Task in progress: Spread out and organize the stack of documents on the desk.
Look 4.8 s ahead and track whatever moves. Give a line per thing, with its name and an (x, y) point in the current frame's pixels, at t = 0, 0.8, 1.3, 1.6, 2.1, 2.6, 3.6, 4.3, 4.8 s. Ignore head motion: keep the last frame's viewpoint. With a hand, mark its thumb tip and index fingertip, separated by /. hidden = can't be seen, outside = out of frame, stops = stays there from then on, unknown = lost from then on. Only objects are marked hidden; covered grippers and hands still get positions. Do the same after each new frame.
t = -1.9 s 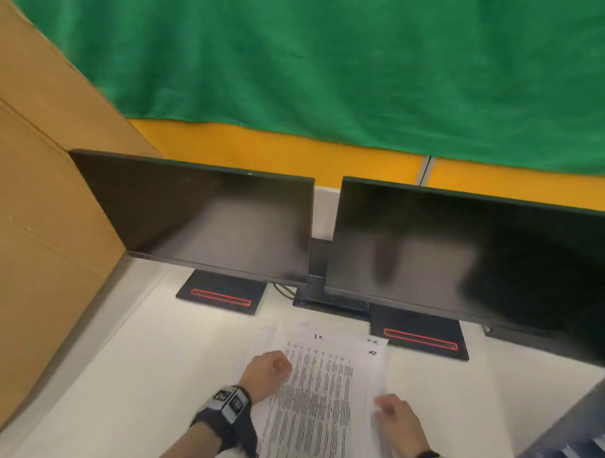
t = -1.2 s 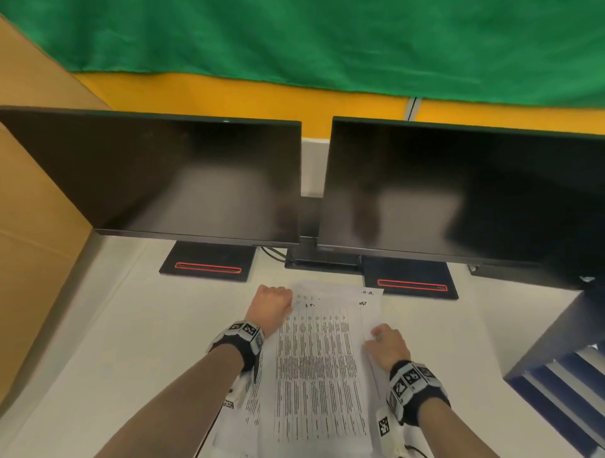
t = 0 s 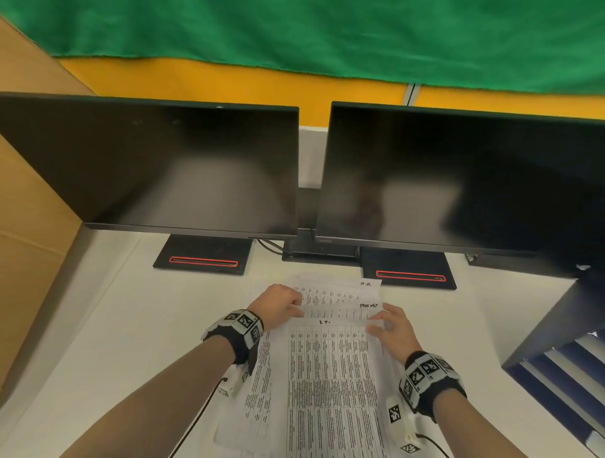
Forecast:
left hand: (303, 309)/(294, 312) (280, 287)/(283, 292) (309, 307)/(312, 304) (309, 276)/(310, 274) (287, 295)/(298, 287) (294, 291)/(297, 295) (287, 306)/(297, 307) (278, 301)/(276, 296) (296, 328)/(299, 329)
right hand: (368, 330)/(367, 325) (378, 335)/(372, 333) (366, 329)/(363, 325) (369, 329)/(369, 323) (368, 332)/(369, 327) (364, 326)/(362, 321) (364, 326)/(361, 320) (360, 332)/(358, 327) (358, 336)/(356, 332)

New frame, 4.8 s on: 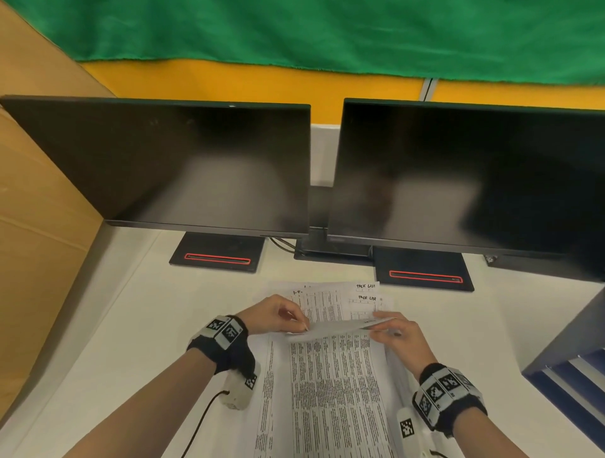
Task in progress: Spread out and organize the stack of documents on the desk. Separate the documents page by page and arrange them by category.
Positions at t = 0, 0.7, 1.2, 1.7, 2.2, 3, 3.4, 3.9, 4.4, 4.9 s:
stack of printed documents: (335, 387) (335, 386) (340, 396) (356, 302) (347, 312) (335, 382) (335, 381) (337, 379) stops
printed sheet marked I.T.: (321, 304) (309, 285) (282, 288) (341, 377) (341, 377) (196, 363) (191, 357) stops
left hand: (307, 326)/(310, 328) (276, 266)/(274, 265) (235, 223)/(231, 231) (309, 316)/(310, 311) (319, 327)/(318, 327) (168, 316)/(176, 302) (294, 275)/(298, 279) (329, 304)/(329, 307) (293, 311)/(296, 305) (319, 308)/(313, 313)
right hand: (370, 337)/(367, 332) (370, 322)/(367, 320) (373, 317)/(382, 334) (372, 325)/(373, 320) (374, 345)/(367, 328) (379, 333)/(376, 314) (375, 341)/(376, 341) (362, 342)/(363, 327) (373, 346)/(364, 341) (375, 335)/(372, 326)

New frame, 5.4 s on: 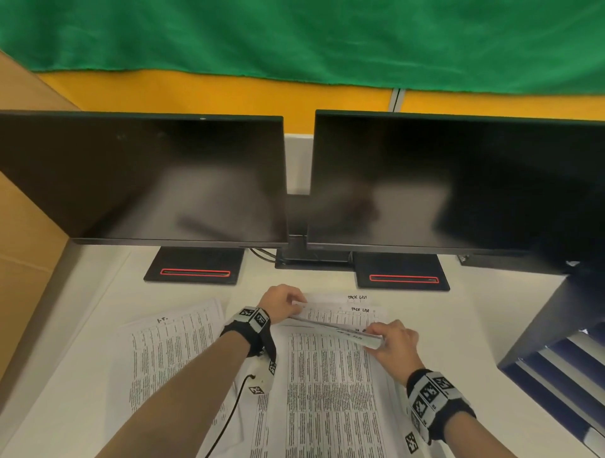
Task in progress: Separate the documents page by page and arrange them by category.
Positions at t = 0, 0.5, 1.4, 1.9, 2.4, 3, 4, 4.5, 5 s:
stack of printed documents: (329, 392) (330, 386) (340, 384) (340, 389) (333, 390) stops
printed sheet marked I.T.: hidden (305, 305) (294, 293) (203, 340) (180, 375) (157, 381) stops
left hand: (303, 309)/(305, 304) (287, 303)/(287, 303) (263, 309)/(269, 319) (149, 306)/(150, 307) (154, 318)/(145, 303) (282, 323)/(282, 316) (268, 317)/(270, 318) (297, 331)/(297, 338) (309, 310)/(304, 310)
right hand: (361, 345)/(359, 342) (358, 339)/(354, 337) (381, 331)/(379, 329) (375, 335)/(376, 335) (366, 343)/(368, 339) (372, 349)/(375, 348) (362, 341)/(368, 338) (365, 346)/(358, 343) (358, 360)/(363, 342)

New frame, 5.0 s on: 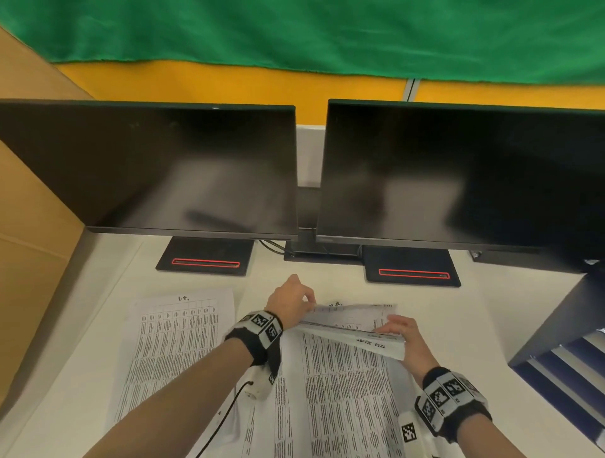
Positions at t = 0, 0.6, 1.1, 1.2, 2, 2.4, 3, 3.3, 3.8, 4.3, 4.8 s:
printed sheet marked I.T.: hidden hidden (299, 315) (298, 308) (312, 298) (221, 266) (158, 354) (174, 358) (151, 360) stops
left hand: (317, 302)/(313, 302) (254, 307)/(261, 309) (276, 307)/(268, 309) (283, 290)/(274, 294) (282, 310)/(274, 301) (174, 270)/(173, 260) (99, 350)/(95, 346) (180, 298)/(167, 285) (286, 314)/(285, 316) (296, 309)/(303, 312) (286, 308)/(295, 304)
right hand: (366, 353)/(371, 335) (372, 336)/(368, 337) (380, 332)/(373, 326) (379, 327)/(378, 327) (391, 340)/(391, 341) (390, 341)/(390, 342) (386, 339)/(386, 339) (385, 339)/(384, 344) (380, 343)/(380, 344) (366, 344)/(373, 347) (371, 353)/(369, 351)

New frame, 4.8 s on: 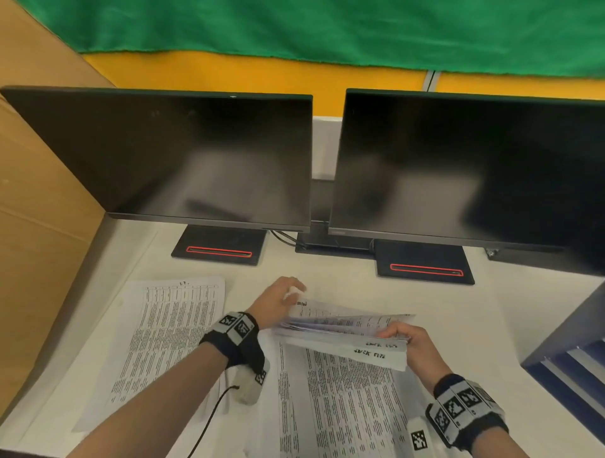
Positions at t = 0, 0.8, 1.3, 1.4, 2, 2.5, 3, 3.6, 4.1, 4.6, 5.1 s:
stack of printed documents: (344, 380) (366, 367) (392, 357) (395, 358) (424, 363) (431, 382) (423, 377) (417, 382) (423, 378) (432, 377) (433, 385)
printed sheet marked Task List: hidden (370, 367) (403, 350) (406, 351) (437, 358) (442, 388) (430, 379) (278, 347) stops
left hand: (296, 298)/(306, 295) (322, 339)/(308, 321) (341, 329)/(327, 308) (342, 331)/(326, 310) (360, 333)/(338, 305) (377, 310)/(380, 309) (385, 319)/(371, 319) (236, 321)/(227, 307) (369, 301)/(387, 295) (401, 306)/(395, 309) (372, 275)/(383, 274)
right hand: (380, 346)/(378, 344) (410, 327)/(430, 321) (446, 314)/(450, 313) (450, 315)/(452, 318) (487, 325)/(482, 322) (489, 347)/(484, 342) (465, 340)/(465, 337) (450, 343)/(464, 318) (455, 326)/(456, 332) (460, 319)/(458, 322) (468, 347)/(462, 347)

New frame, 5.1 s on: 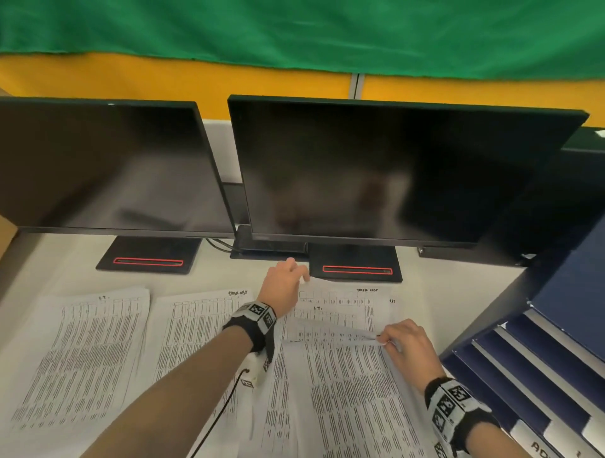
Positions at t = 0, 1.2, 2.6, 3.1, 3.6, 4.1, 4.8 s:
printed sheet marked Task List: (348, 291) (348, 290) (200, 360) (190, 357) stops
left hand: (297, 279)/(308, 277) (307, 286)/(309, 286) (153, 321)/(144, 310) (298, 309)/(298, 306) (316, 313)/(309, 314) (307, 297)/(320, 285) (305, 293)/(307, 293)
right hand: (383, 345)/(376, 346) (388, 328)/(388, 327) (386, 335)/(386, 311) (386, 335)/(382, 329) (372, 329)/(370, 326) (385, 325)/(381, 324) (382, 333)/(376, 332)

